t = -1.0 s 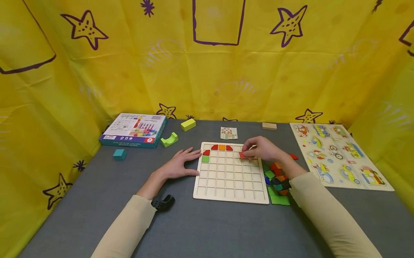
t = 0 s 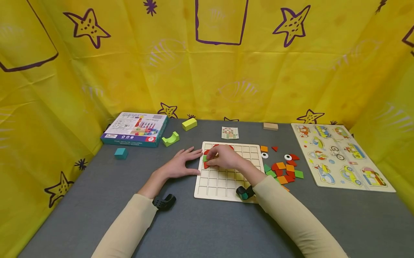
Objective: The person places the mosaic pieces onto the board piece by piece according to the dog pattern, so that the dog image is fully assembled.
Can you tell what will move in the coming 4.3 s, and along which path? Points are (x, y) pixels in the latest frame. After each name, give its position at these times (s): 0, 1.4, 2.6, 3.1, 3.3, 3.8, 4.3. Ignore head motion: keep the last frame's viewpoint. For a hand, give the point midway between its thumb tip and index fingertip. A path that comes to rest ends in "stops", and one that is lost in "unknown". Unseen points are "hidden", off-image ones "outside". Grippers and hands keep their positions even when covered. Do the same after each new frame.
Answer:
round white eye tile: (265, 155) (265, 155) (264, 155) (262, 155) (252, 153) (225, 153) (215, 153)
right hand: (204, 164) (205, 166) (262, 156) (259, 154) (251, 153) (224, 153) (214, 152)

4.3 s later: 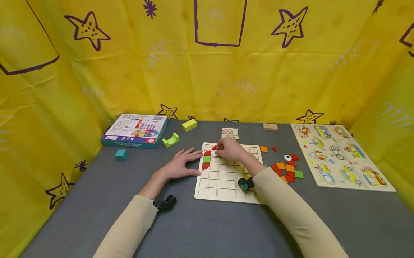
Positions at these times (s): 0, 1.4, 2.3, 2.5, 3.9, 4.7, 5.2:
round white eye tile: (288, 158) (287, 158) (277, 153) (264, 150) (230, 153) stops
right hand: (214, 153) (280, 153) (273, 152) (260, 150) (228, 153) (230, 154) (255, 144)

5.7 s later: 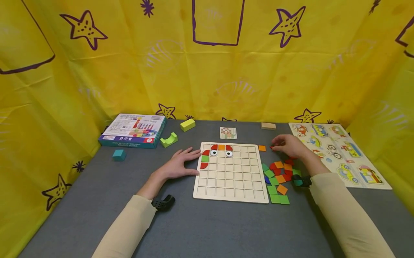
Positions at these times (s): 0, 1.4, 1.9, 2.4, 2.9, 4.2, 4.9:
small red triangle tile: (272, 148) (229, 147) (220, 153) stops
red quarter-circle tile: (292, 156) (292, 156) (292, 156) (292, 156) hidden (290, 156) (241, 155)
right hand: (271, 147) (228, 147) (218, 152) (218, 153) (246, 146) (289, 157) (239, 153)

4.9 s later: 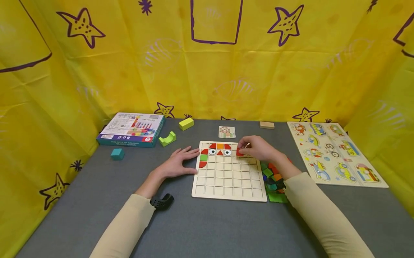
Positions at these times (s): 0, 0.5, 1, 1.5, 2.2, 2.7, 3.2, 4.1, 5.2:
red quarter-circle tile: (239, 153) (228, 159) stops
red quarter-circle tile: (287, 161) (287, 161) (287, 161) (287, 161) (288, 161) (269, 151) (237, 161) (229, 166) (227, 166)
right hand: (238, 151) (224, 159) (230, 156) (267, 152) (287, 162) (265, 154) (234, 162) (225, 165) (225, 164)

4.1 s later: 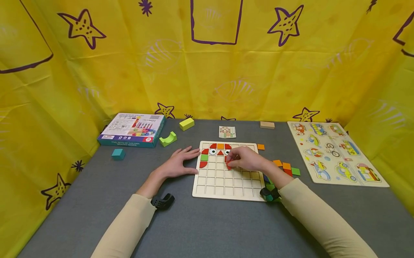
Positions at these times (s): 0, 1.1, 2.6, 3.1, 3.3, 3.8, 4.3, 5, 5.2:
red quarter-circle tile: hidden hidden (271, 165) (268, 162) (258, 156) (228, 154) (214, 157) stops
right hand: (226, 165) (225, 164) (270, 165) (267, 161) (257, 157) (226, 154) (211, 157) (209, 160) (209, 160)

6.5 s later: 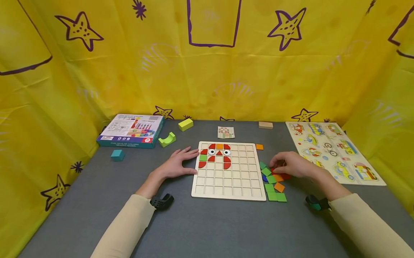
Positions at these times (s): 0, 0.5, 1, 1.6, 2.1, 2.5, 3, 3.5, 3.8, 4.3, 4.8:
red quarter-circle tile: (274, 170) (273, 170) (254, 166) (218, 165) (211, 164) stops
right hand: (270, 170) (270, 173) (252, 167) (215, 166) (208, 165) (206, 166) (207, 167) (222, 161) (242, 155) (258, 146) (257, 147)

